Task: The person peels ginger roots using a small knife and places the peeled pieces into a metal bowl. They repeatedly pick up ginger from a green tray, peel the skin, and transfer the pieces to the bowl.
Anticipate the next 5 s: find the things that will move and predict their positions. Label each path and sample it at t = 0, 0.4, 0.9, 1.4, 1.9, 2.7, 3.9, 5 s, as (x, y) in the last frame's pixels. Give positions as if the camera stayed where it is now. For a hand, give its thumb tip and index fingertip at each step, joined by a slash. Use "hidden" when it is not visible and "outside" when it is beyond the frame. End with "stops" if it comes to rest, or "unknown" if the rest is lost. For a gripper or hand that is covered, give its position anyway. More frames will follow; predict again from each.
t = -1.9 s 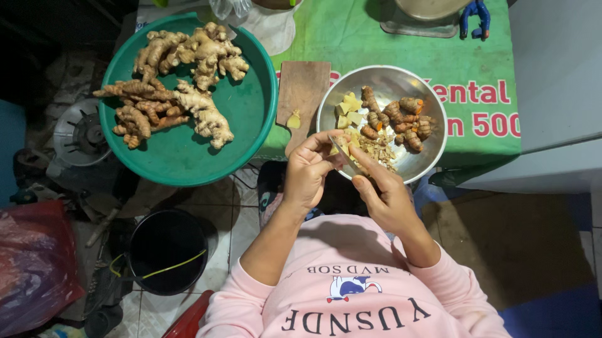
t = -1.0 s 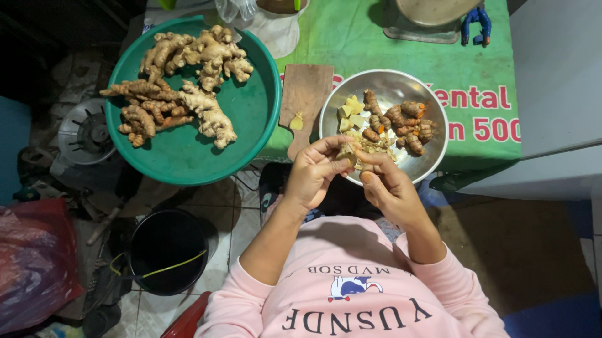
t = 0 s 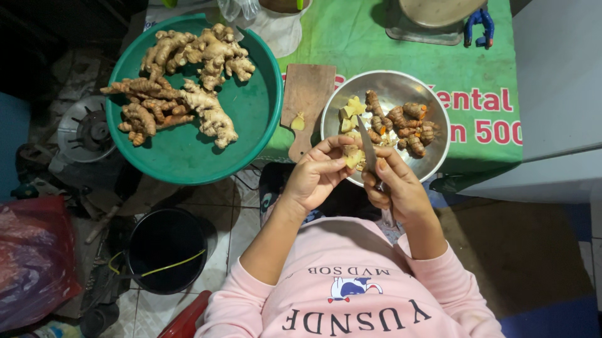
small kitchen knife: (371, 160) (383, 152) (354, 163) (356, 160) (378, 156) (356, 160) (384, 148) (353, 164)
peeled ginger chunk: (354, 157) (351, 153) (347, 146) (346, 148) (350, 152) (343, 150) (351, 153) (351, 145)
left hand: (343, 160)/(349, 140) (341, 154)/(349, 139) (339, 160)/(337, 136) (344, 164)/(339, 142) (345, 159)/(346, 138) (348, 163)/(347, 139) (351, 168)/(350, 145) (344, 157)/(351, 134)
right hand: (382, 162)/(369, 153) (387, 153)/(378, 149) (359, 180)/(361, 151) (358, 174)/(361, 154) (379, 159)/(379, 147) (360, 175)/(358, 153) (387, 154)/(375, 144) (360, 183)/(359, 156)

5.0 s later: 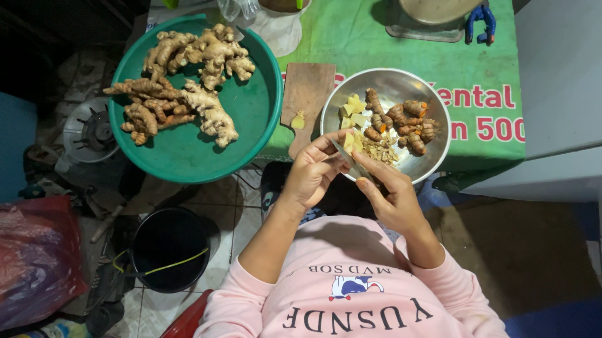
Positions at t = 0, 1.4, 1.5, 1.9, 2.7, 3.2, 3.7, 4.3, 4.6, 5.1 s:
small kitchen knife: (352, 162) (386, 152) (365, 160) (358, 162) (362, 163) (366, 162) (379, 163) (385, 155) (356, 163) (360, 164)
right hand: (359, 181)/(357, 154) (377, 168)/(388, 135) (369, 176)/(372, 143) (364, 180)/(362, 151) (368, 182)/(364, 151) (368, 178)/(363, 151) (390, 160)/(375, 144) (383, 158)/(385, 141) (364, 184)/(364, 154) (363, 182)/(361, 158)

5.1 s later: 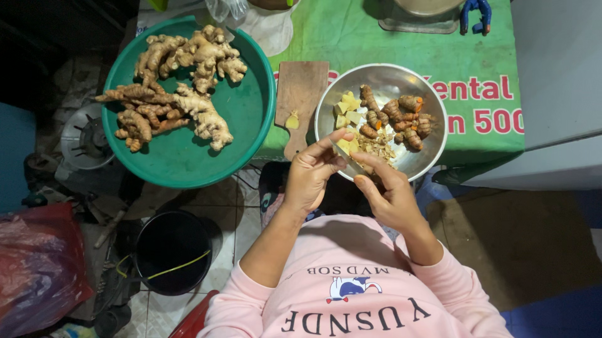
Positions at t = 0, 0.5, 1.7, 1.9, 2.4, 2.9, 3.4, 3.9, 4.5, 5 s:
small kitchen knife: (354, 161) (360, 163) (365, 158) (353, 161) (353, 162) (364, 164) (350, 162) (356, 164) (382, 158) (398, 149)
left hand: (344, 163)/(343, 132) (349, 163)/(348, 133) (345, 159)/(345, 134) (342, 160)/(343, 134) (347, 166)/(345, 140) (344, 162)/(345, 142) (336, 162)/(337, 134) (340, 161)/(341, 137) (343, 162)/(342, 137) (346, 158)/(346, 144)
right hand: (357, 179)/(355, 156) (362, 178)/(358, 153) (368, 172)/(365, 144) (361, 179)/(360, 149) (356, 175)/(357, 155) (373, 169)/(361, 153) (359, 183)/(356, 155) (358, 180)/(355, 156) (392, 149)/(379, 144) (396, 143)/(394, 123)

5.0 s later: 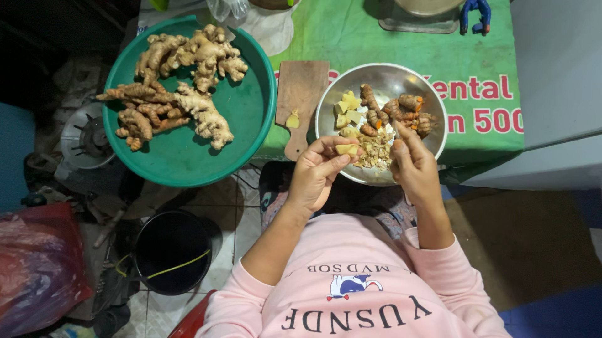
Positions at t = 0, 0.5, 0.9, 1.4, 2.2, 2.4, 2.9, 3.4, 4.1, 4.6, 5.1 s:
small kitchen knife: (398, 148) (359, 156) (357, 157) (379, 154) (358, 162) (353, 162) (355, 164) (364, 161) (356, 159) (350, 152) (363, 159)
left hand: (346, 157)/(346, 144) (348, 157)/(345, 151) (345, 158)/(348, 153) (343, 155)/(336, 145) (332, 151)/(337, 136) (334, 157)/(341, 137) (341, 163)/(343, 140) (339, 156)/(344, 139) (339, 153)/(345, 135) (340, 153)/(341, 139) (337, 150)/(338, 134)
right hand: (396, 142)/(394, 123) (359, 172)/(359, 140) (359, 170)/(360, 147) (387, 154)/(374, 145) (366, 176)/(362, 145) (362, 180)/(359, 149) (363, 181)/(358, 152) (368, 171)/(362, 145) (361, 175)/(362, 143) (357, 167)/(358, 144) (362, 168)/(358, 142)

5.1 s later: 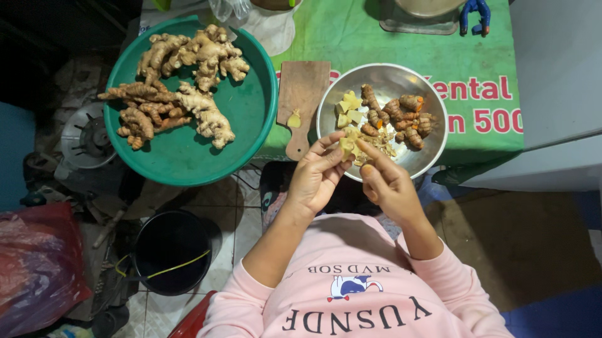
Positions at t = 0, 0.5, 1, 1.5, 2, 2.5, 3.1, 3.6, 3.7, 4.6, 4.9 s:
small kitchen knife: (365, 160) (363, 162) (349, 160) (351, 159) (359, 160) (394, 143) (407, 147) (412, 148) (413, 147) (397, 135) (393, 132)
small round peeled ginger piece: hidden hidden hidden hidden hidden hidden (303, 140) (274, 136) (281, 137) (308, 145) (339, 143)
left hand: (338, 151)/(340, 135) (339, 150)/(340, 141) (338, 157)/(342, 142) (341, 160)/(346, 144) (346, 159)/(349, 147) (345, 161)/(347, 145) (310, 147)/(305, 130) (277, 141)/(271, 129) (283, 143)/(277, 130) (309, 152)/(303, 142) (335, 151)/(331, 142)
right hand: (364, 169)/(359, 143) (365, 170)/(364, 145) (354, 179)/(353, 151) (353, 175)/(354, 153) (365, 168)/(362, 153) (403, 138)/(397, 129) (387, 147)/(391, 149) (398, 146)/(396, 140) (397, 147)/(396, 141) (352, 159)/(350, 155) (383, 150)/(385, 145)

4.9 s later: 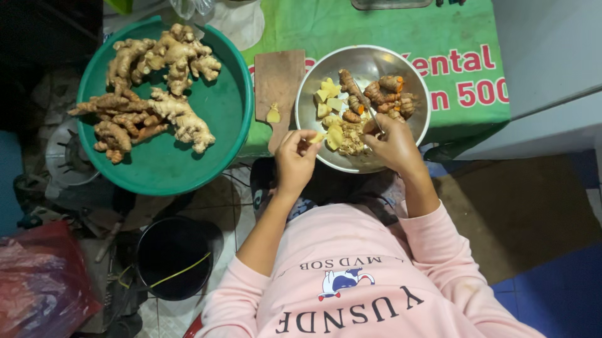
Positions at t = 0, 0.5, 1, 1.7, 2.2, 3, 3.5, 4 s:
small kitchen knife: (374, 118) (379, 128) (387, 119) (367, 128) (315, 149) (301, 115) (300, 119) (305, 121)
peeled ginger chunk: (335, 137) (333, 129) (330, 121) (318, 113) (279, 120) (290, 107) stops
small round peeled ginger piece: (317, 138) (328, 128) (339, 116) stops
round metal bowl: (363, 109) (363, 109) (363, 109) (363, 109) (363, 109) (372, 81) stops
left hand: (318, 144)/(313, 136) (343, 142)/(347, 130) (325, 119)/(329, 112) (321, 116)/(320, 105) (285, 124)/(276, 115) (288, 112)/(285, 103) stops
right hand: (366, 138)/(368, 132) (368, 141)/(377, 114) (386, 130)/(382, 116) (364, 149)/(367, 123) (320, 174)/(318, 159) (311, 142)/(309, 118) (312, 141)/(316, 135) (315, 140)/(318, 132)

